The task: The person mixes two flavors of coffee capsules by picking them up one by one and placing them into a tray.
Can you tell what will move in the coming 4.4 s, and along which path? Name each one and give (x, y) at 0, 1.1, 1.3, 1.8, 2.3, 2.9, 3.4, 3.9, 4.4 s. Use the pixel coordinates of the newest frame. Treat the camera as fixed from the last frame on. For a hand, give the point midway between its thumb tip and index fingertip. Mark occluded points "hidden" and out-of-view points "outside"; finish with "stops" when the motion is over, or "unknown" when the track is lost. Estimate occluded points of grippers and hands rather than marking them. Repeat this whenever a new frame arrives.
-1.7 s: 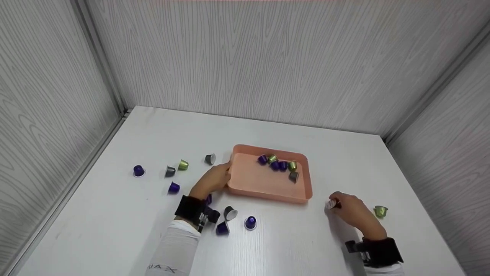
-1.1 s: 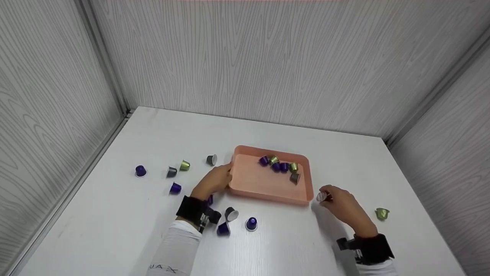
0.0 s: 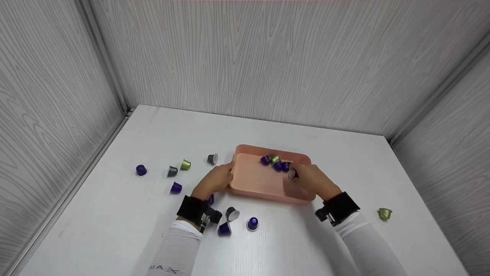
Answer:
purple coffee capsule: (292, 175) (282, 174) (282, 175) (304, 192) stops
right hand: (290, 173) (281, 167) (286, 169) (291, 176) (307, 182) (325, 196) (339, 208) (353, 220) (364, 231)

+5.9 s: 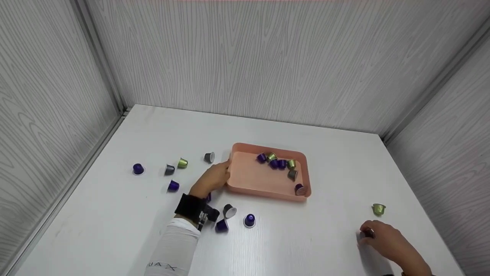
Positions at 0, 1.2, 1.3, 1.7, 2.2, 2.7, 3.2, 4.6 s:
dark gray coffee capsule: (367, 233) (334, 190) (331, 187) (326, 179) (326, 175) (310, 177) (300, 180) (292, 184)
right hand: (356, 234) (326, 189) (324, 185) (319, 176) (318, 172) (303, 173) (293, 176) (324, 167)

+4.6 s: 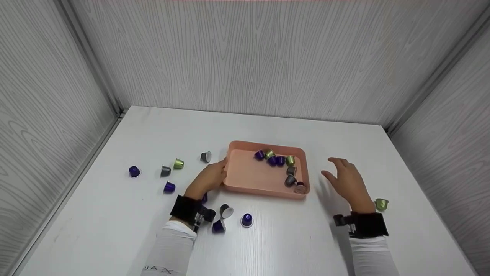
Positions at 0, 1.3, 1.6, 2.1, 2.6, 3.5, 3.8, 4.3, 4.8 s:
green coffee capsule: (381, 204) (381, 204) (381, 203) (380, 204) (372, 199) (350, 189) (336, 180) (319, 170) (306, 167)
right hand: (323, 162) (375, 192) (377, 196) (376, 199) (368, 195) (343, 185) (329, 177) (313, 167) (299, 163)

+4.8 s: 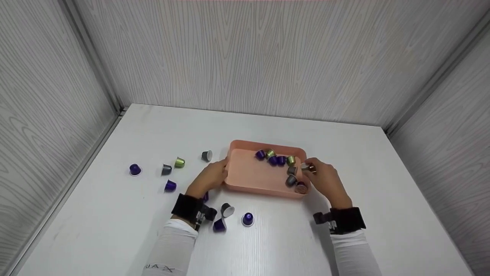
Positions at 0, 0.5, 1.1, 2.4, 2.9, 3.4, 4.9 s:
green coffee capsule: (307, 167) (293, 171) (288, 174) (283, 172) stops
left hand: (225, 159) (226, 159) (226, 159) (225, 158) (215, 150) (213, 159) (212, 162)
right hand: (300, 163) (289, 168) (284, 172) (302, 167) stops

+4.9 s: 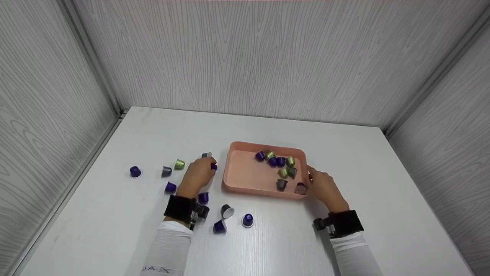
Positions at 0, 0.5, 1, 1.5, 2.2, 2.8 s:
purple coffee capsule: (214, 166) (218, 160) (227, 160) (243, 165) (267, 168) (271, 166)
left hand: (212, 163) (216, 155) (227, 155) (244, 161) (263, 166) (266, 163)

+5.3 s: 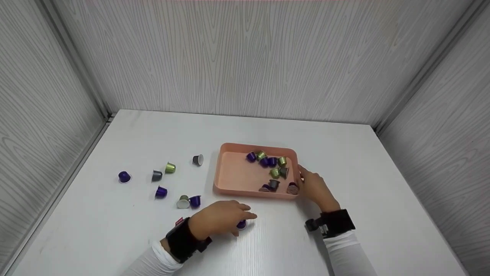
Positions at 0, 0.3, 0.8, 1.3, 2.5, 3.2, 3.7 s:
purple coffee capsule: (241, 224) (242, 225) (243, 225) (244, 225) (245, 205) (247, 182) (253, 169)
left hand: (243, 223) (242, 220) (240, 222) (238, 221) (243, 203) (247, 180) (254, 166)

